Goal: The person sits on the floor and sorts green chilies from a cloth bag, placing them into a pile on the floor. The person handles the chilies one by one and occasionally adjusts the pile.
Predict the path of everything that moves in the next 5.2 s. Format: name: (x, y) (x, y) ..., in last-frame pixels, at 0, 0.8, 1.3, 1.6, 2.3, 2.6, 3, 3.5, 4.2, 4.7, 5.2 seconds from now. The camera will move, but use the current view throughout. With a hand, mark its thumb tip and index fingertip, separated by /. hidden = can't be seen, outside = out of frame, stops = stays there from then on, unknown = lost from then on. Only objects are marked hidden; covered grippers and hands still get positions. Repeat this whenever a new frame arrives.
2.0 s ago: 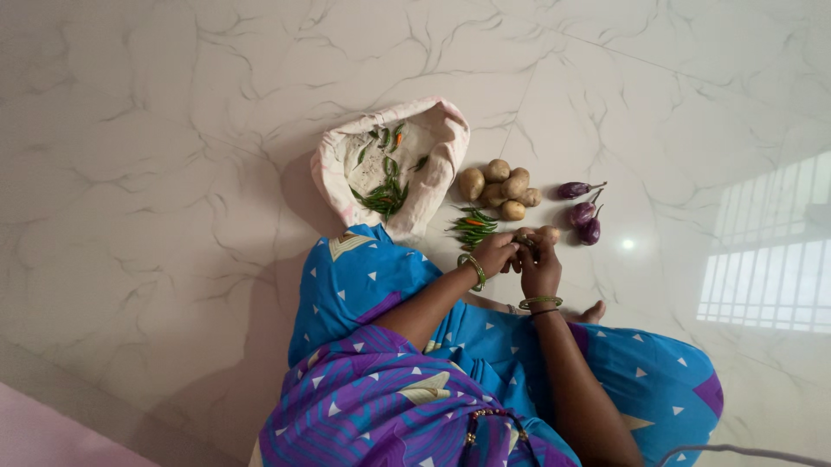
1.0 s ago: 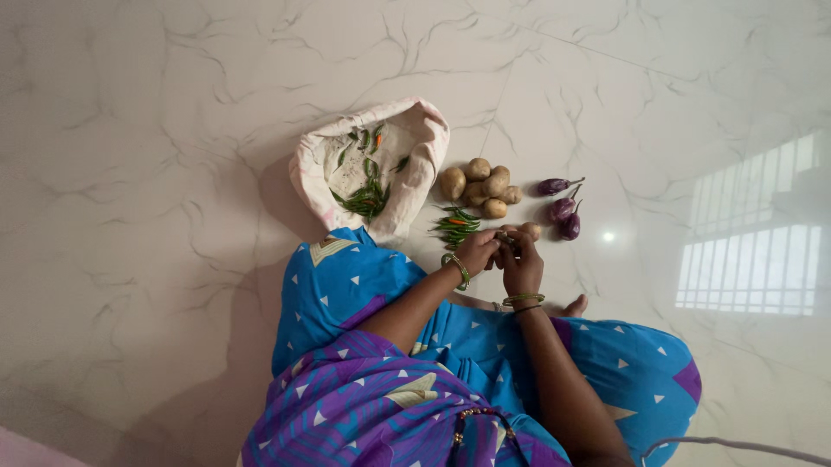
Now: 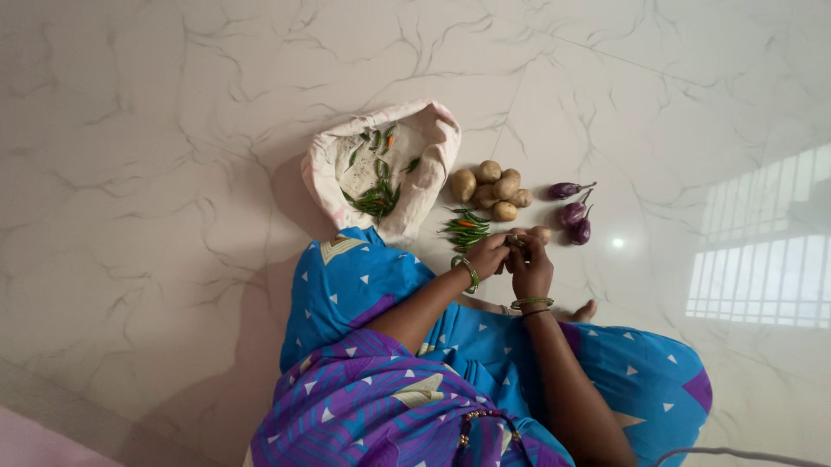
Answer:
left hand: (507, 249)/(521, 243) (506, 247)/(505, 249) (507, 249)/(505, 248) (506, 249)/(509, 248) (505, 250)/(507, 253) (505, 245)/(513, 241) stops

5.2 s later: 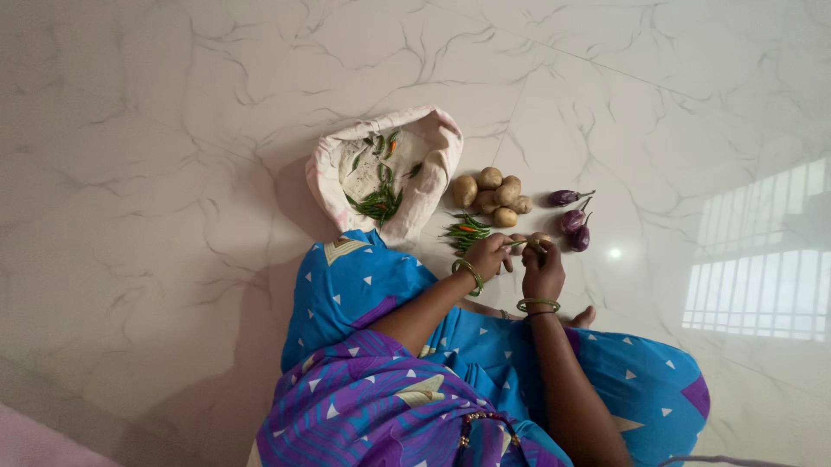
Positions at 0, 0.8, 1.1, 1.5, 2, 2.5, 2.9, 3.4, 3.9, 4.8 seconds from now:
handful of green chilies: (512, 245) (505, 248) (507, 250) (511, 249) (507, 250) (508, 248) (508, 247) (502, 239) (481, 221) (474, 232)
bunch of chili stems: (535, 248) (518, 249) (522, 247) hidden hidden hidden hidden (518, 248) (531, 245) (527, 248)
left hand: (509, 248)/(513, 246) (508, 246)/(512, 248) (509, 248)/(507, 253) (513, 246)/(507, 249) (510, 250)/(502, 251) (510, 251)/(500, 251) (514, 248)/(503, 249) (508, 235)/(499, 238) (477, 215)/(476, 214) (377, 162)/(376, 166)
right hand: (531, 250)/(538, 243) (515, 256)/(518, 245) (520, 253)/(524, 244) (509, 258)/(514, 245) (514, 258)/(512, 248) (510, 258)/(511, 253) (510, 260)/(512, 252) (516, 255)/(517, 246) (524, 240)/(525, 243) (522, 246)/(521, 241)

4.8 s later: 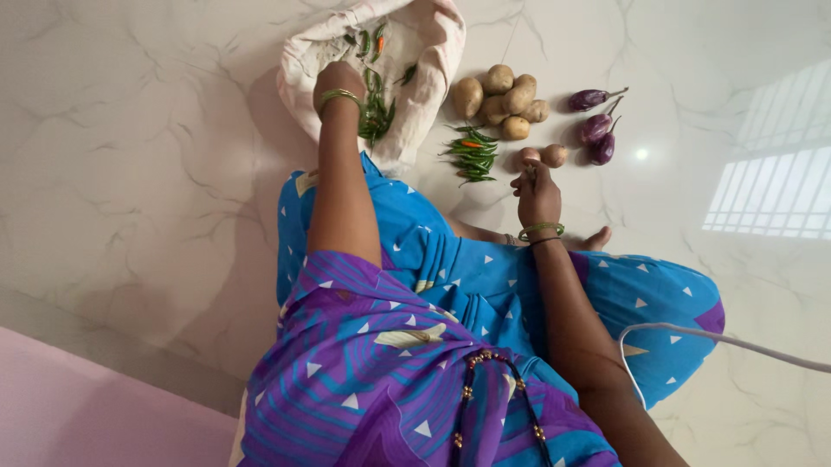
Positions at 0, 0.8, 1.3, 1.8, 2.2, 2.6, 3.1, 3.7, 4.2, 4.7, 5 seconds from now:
handful of green chilies: (369, 117) (367, 102) (346, 79) (483, 167) (490, 169) (496, 177) stops
bunch of chili stems: (531, 171) (524, 173) (527, 169) (516, 171) (508, 175) (509, 175) hidden hidden hidden (518, 175) hidden
left hand: (352, 74)/(352, 80) (359, 99)/(361, 104) (355, 80)/(346, 78) (484, 163)/(485, 160) (491, 173)/(500, 164) (495, 181)/(504, 184) (494, 184)/(507, 170) (496, 182)/(511, 167) (499, 185)/(513, 170) (503, 185)/(506, 189) (500, 180)/(504, 184)
right hand: (526, 170)/(525, 164) (518, 174)/(518, 165) (516, 169)/(518, 167) (511, 178)/(513, 162) (508, 181)/(512, 162) (507, 182)/(509, 167) (504, 183)/(508, 174) (509, 183)/(508, 173) (511, 183)/(512, 172) (516, 181)/(519, 168) (510, 182)/(511, 172)

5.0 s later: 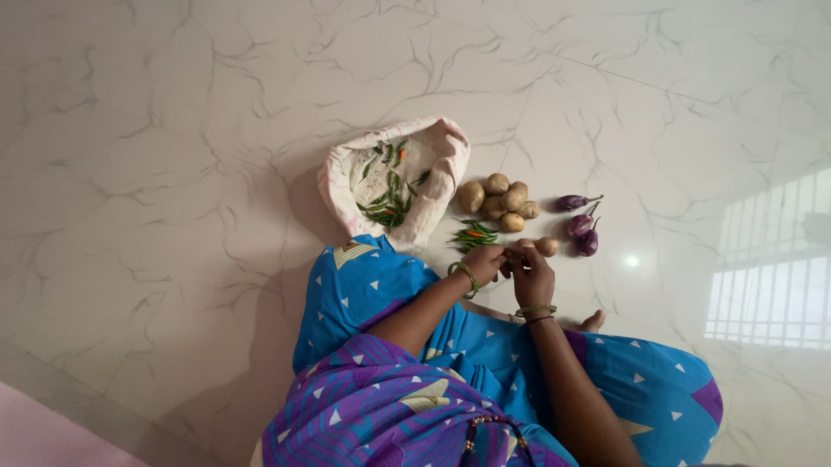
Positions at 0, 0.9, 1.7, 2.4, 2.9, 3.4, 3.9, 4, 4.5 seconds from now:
left hand: (505, 257)/(509, 261) (512, 260)/(517, 260) (507, 259)/(508, 251) (512, 258)/(505, 263) (507, 259)/(507, 262) (510, 260)/(511, 263) (511, 261)/(518, 261) (512, 259)/(520, 262) (511, 259)/(523, 252)

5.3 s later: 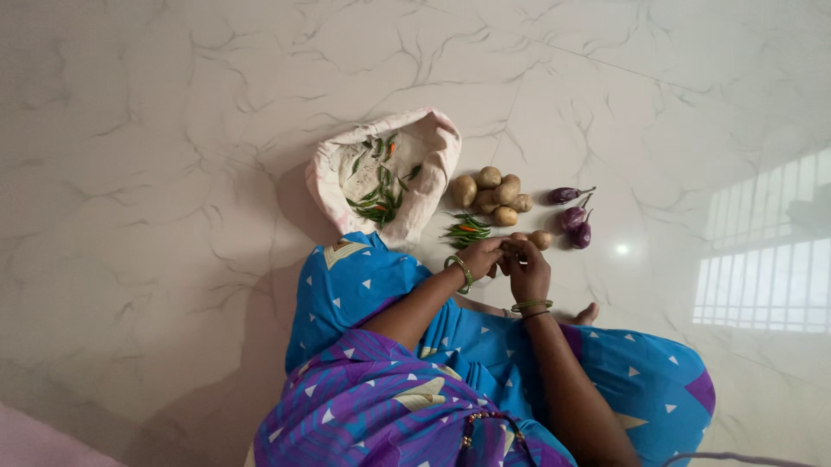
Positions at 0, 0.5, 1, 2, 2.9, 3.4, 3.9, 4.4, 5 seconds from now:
left hand: (504, 251)/(518, 243) (504, 251)/(512, 249) (503, 251)/(514, 248) (503, 249)/(517, 243) (491, 247)/(491, 245) (497, 246)/(497, 251) (499, 246)/(499, 250) (500, 244)/(496, 249) (489, 239)/(485, 244)

